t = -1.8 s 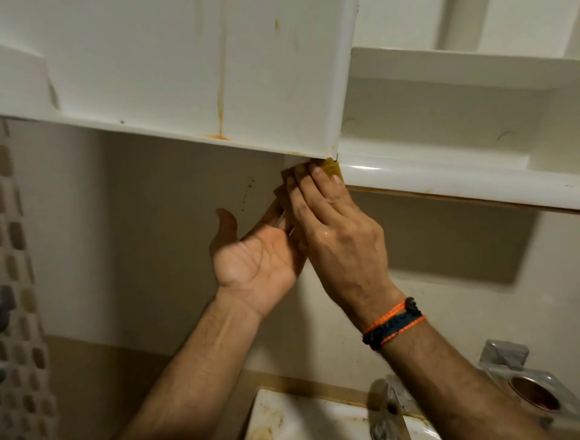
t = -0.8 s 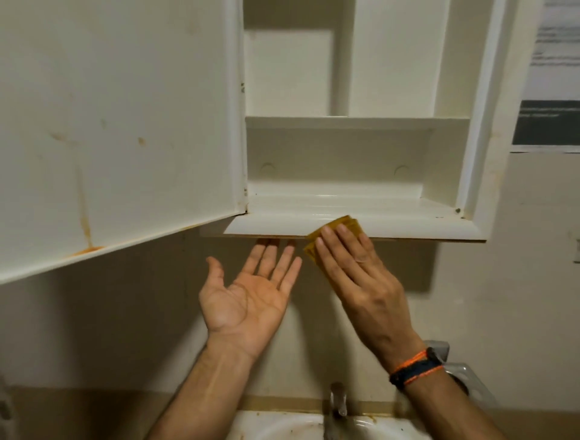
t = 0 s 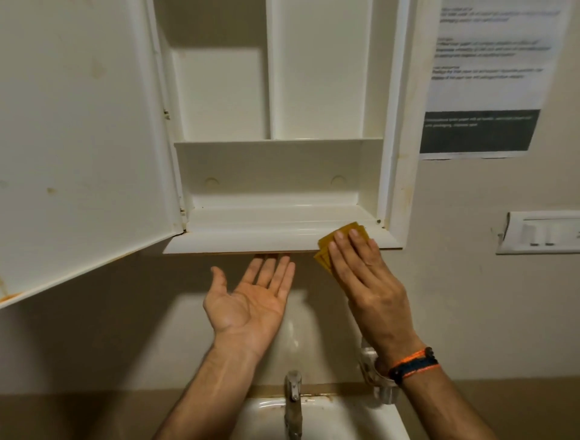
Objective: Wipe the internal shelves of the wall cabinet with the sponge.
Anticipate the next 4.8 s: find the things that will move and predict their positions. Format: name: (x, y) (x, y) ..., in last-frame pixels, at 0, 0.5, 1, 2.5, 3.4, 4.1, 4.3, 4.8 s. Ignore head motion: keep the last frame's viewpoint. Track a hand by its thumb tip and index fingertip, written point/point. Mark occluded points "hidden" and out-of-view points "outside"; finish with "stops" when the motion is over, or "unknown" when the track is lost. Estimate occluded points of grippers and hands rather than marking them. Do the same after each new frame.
yellow folded sponge cloth: (341, 245) (338, 246) (399, 253) (399, 189) (402, 133) (414, 34) outside outside
left hand: (223, 261)/(269, 259) (267, 253)/(307, 256) (320, 239)/(360, 258) (362, 89)/(377, 126) (358, 12)/(391, 40) outside outside outside
right hand: (359, 267)/(341, 238) (351, 271)/(338, 243) (417, 289)/(407, 231) (410, 236)/(409, 172) (408, 195)/(411, 109) (408, 106)/outside (415, 3)/outside (413, 35)/outside

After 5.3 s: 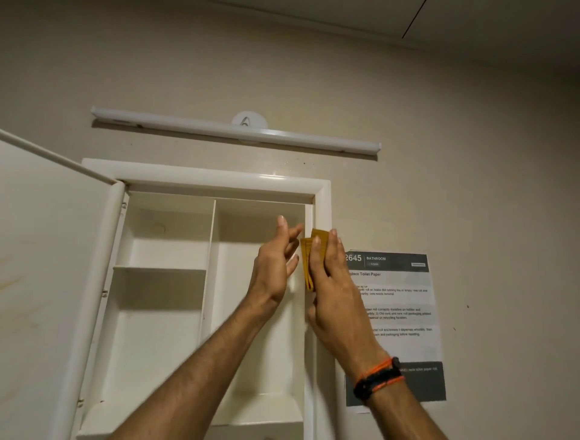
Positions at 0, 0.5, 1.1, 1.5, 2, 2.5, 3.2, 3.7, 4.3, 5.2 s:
yellow folded sponge cloth: (314, 252) (317, 189) (320, 188) (353, 229) (335, 292) (351, 335) (353, 317) (341, 342) (345, 355) (345, 375)
left hand: (281, 219)/(302, 224) (279, 215)/(304, 222) (283, 218)/(304, 221) (283, 237)/(304, 240) (276, 295)/(306, 297) (274, 329)/(305, 330) (278, 326)/(304, 325) (288, 333)/(308, 328) (291, 348)/(308, 342) (294, 369)/(308, 359)
right hand: (317, 287)/(322, 230) (316, 216)/(326, 167) (326, 211)/(328, 165) (354, 246)/(357, 216) (342, 319)/(335, 267) (357, 354)/(352, 306) (356, 335)/(350, 293) (349, 371)/(337, 321) (359, 382)/(338, 332) (366, 402)/(338, 347)

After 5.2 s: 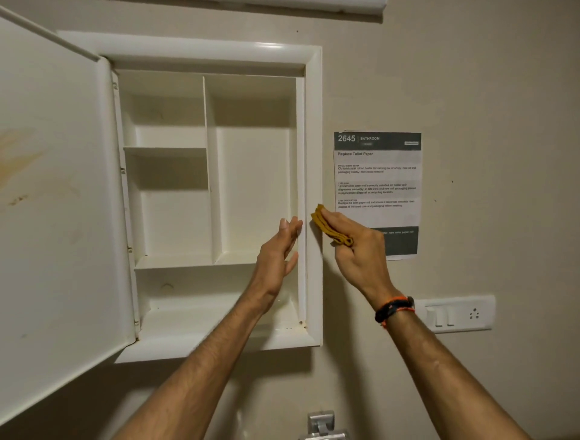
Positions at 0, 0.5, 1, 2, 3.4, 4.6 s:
yellow folded sponge cloth: (329, 226) (336, 247) (338, 243) (329, 246) (331, 229) (337, 287)
left hand: (286, 220)/(300, 218) (287, 239)/(300, 237) (286, 240)/(301, 238) (285, 242)/(301, 239) (287, 243)/(304, 240) (287, 250)/(300, 245)
right hand: (344, 244)/(324, 206) (350, 266)/(330, 230) (352, 255)/(333, 226) (346, 265)/(326, 240) (352, 243)/(331, 226) (350, 312)/(336, 269)

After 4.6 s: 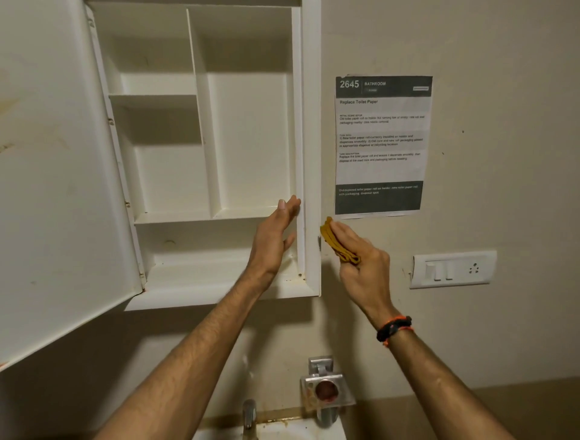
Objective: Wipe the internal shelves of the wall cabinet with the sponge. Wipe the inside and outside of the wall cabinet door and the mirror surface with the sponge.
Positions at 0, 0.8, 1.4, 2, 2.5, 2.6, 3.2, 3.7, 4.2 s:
yellow folded sponge cloth: (335, 240) (324, 317) (343, 242) (350, 16) (311, 56) (314, 74) (299, 75) (144, 63) outside
white cabinet door: (56, 159) (56, 159) (56, 159) (56, 159) (56, 159) (56, 159) (56, 159) (56, 159) outside
left hand: (283, 201)/(298, 198) (284, 203)/(297, 200) (277, 179)/(291, 187) (292, 34)/(305, 55) (282, 44)/(297, 60) (282, 46)/(298, 63) (257, 81)/(247, 92) (40, 32)/outside outside
right hand: (348, 264)/(334, 222) (339, 337)/(324, 296) (339, 244)/(339, 224) (351, 41)/outside (312, 77)/(303, 37) (317, 94)/(307, 51) (294, 79)/(296, 42) (137, 70)/(127, 21) outside

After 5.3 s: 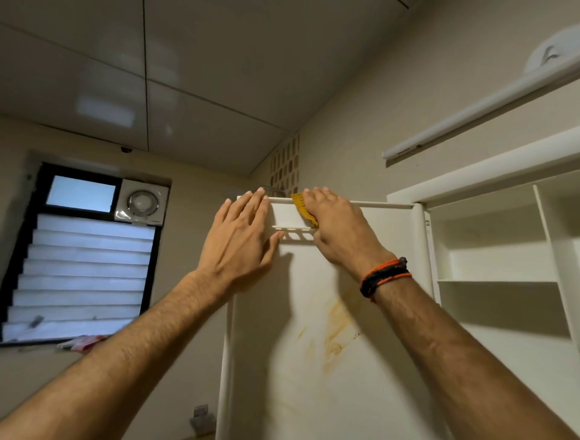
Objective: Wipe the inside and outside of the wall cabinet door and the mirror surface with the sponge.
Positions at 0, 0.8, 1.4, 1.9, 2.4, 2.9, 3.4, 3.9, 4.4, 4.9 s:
yellow folded sponge cloth: (306, 210) (237, 203) (302, 227) (270, 229) (256, 188) (226, 233) (223, 357) (221, 393) outside outside
white cabinet door: (331, 331) (344, 330) (342, 331) (341, 333) (343, 334) (352, 339) (357, 337) (363, 321) (361, 320) (360, 327)
left hand: (282, 229)/(265, 192) (236, 257)/(231, 223) (239, 263)/(240, 223) (241, 266)/(239, 227) (238, 278)/(229, 233) (224, 319)/(230, 288) (176, 372)/(229, 371) (173, 423)/(229, 427) outside outside
right hand: (318, 218)/(306, 178) (249, 221)/(235, 178) (321, 236)/(304, 232) (285, 237)/(271, 229) (270, 200)/(257, 166) (239, 245)/(224, 218) (234, 402)/(217, 347) outside/(217, 377) outside outside

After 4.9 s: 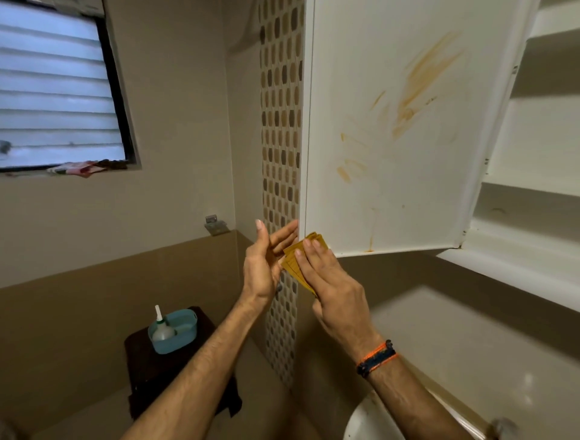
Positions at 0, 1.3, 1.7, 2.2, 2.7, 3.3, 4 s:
yellow folded sponge cloth: (303, 259) (396, 255) (362, 261) (360, 252) (433, 257) (439, 253) (474, 224)
white cabinet door: (403, 113) (391, 130) (383, 130) (387, 131) (383, 134) (373, 129) (396, 109)
left hand: (261, 223)/(295, 226) (332, 253)/(305, 245) (331, 253)/(303, 244) (332, 252)/(307, 243) (376, 253)/(360, 254) (381, 250)/(361, 256) (370, 242)/(326, 246)
right hand: (327, 301)/(304, 250) (410, 274)/(397, 257) (379, 275)/(370, 262) (354, 272)/(350, 267) (453, 265)/(436, 251) (455, 267)/(437, 245) (475, 229)/(487, 204)

